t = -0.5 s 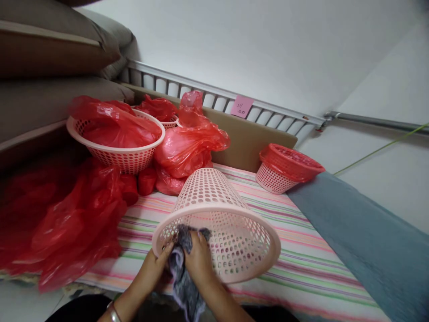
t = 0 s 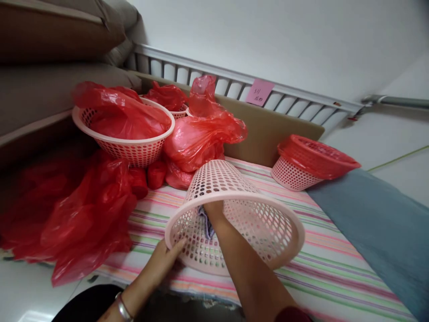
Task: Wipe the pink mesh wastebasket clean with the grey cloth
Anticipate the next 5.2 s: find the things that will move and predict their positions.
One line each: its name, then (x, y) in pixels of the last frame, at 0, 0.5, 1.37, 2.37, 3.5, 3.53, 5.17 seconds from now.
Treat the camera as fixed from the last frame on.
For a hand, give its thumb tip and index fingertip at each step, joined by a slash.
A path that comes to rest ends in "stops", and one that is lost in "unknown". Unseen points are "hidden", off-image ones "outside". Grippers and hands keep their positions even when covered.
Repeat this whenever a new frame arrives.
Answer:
pink mesh wastebasket: (231, 220) (227, 224) (226, 222) (232, 223) (229, 223) (229, 223) (218, 225)
grey cloth: (206, 223) (191, 283) (209, 233) hidden hidden hidden (228, 226)
left hand: (186, 236)/(186, 227) (186, 240)/(189, 231) (181, 234)/(180, 228) (190, 243)/(190, 238) (184, 237)/(185, 223) (183, 237)/(185, 224) (191, 247)/(196, 251)
right hand: (206, 187)/(206, 180) (199, 266)/(196, 249) (203, 208)/(203, 196) unknown

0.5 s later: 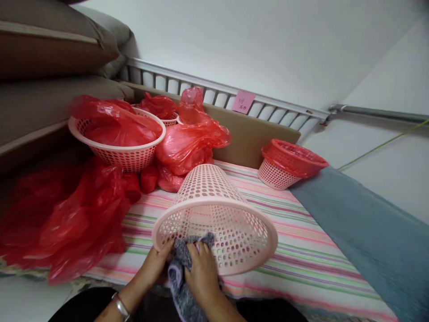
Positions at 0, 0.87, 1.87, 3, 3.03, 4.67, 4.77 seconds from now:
pink mesh wastebasket: (214, 221) (214, 220) (219, 220) (216, 220) (216, 220) (208, 223) (208, 231)
grey cloth: (182, 277) (199, 231) hidden hidden hidden (215, 223) (215, 223)
left hand: (177, 237)/(180, 230) (173, 232)/(172, 229) (181, 240)/(182, 237) (175, 234)/(177, 223) (175, 234)/(177, 224) (183, 244)/(188, 249) (185, 251)/(191, 254)
right hand: (190, 262)/(187, 247) (194, 209)/(194, 197) unknown

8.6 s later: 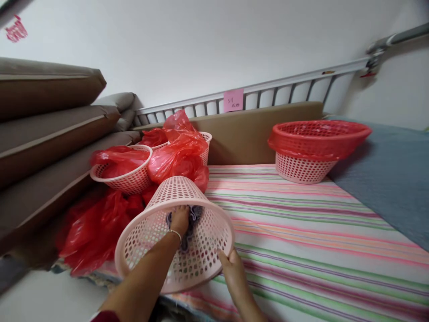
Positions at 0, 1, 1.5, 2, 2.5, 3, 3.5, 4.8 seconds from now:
pink mesh wastebasket: (176, 235) (183, 231) (176, 228) (183, 230) (183, 232) (181, 230) (183, 241) (181, 241)
grey cloth: (190, 224) (207, 272) (193, 213) (213, 275) (201, 241) (198, 215) (208, 285) (207, 287)
left hand: (190, 215)/(190, 210) (206, 258)/(210, 253) (188, 207)/(191, 200) (205, 262)/(214, 254) (198, 223)/(201, 221) (193, 214)/(198, 205) (202, 285)/(211, 274) (197, 289)/(207, 281)
right hand: (218, 247)/(217, 242) (228, 234)/(227, 234) (224, 241)/(222, 235) (223, 240)/(222, 236) (221, 249)/(221, 243) (219, 246)/(218, 240) (224, 245)/(225, 235) (225, 235)/(229, 222)

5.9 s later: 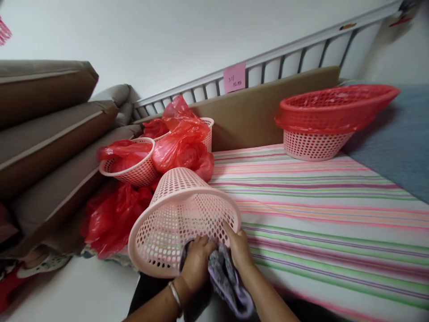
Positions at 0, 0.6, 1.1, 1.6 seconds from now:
grey cloth: (220, 273) (195, 208) (204, 221) (222, 267)
left hand: (215, 251)/(218, 248) (189, 200)/(191, 188) (196, 217)/(199, 207) (209, 256)/(214, 247)

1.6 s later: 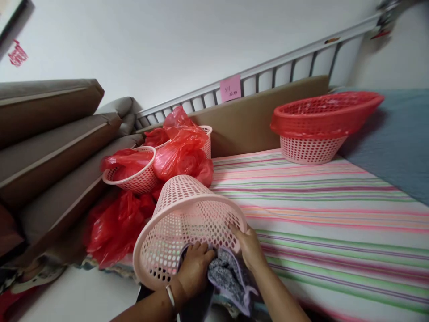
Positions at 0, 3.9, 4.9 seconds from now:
pink mesh wastebasket: (188, 233) (234, 228) (210, 223)
grey cloth: (223, 276) (207, 258) (227, 214)
left hand: (211, 264)/(215, 255) (189, 247)/(190, 238) (180, 229)/(185, 222)
right hand: (228, 223)/(227, 219) (211, 289)/(214, 264) (215, 201)/(216, 195)

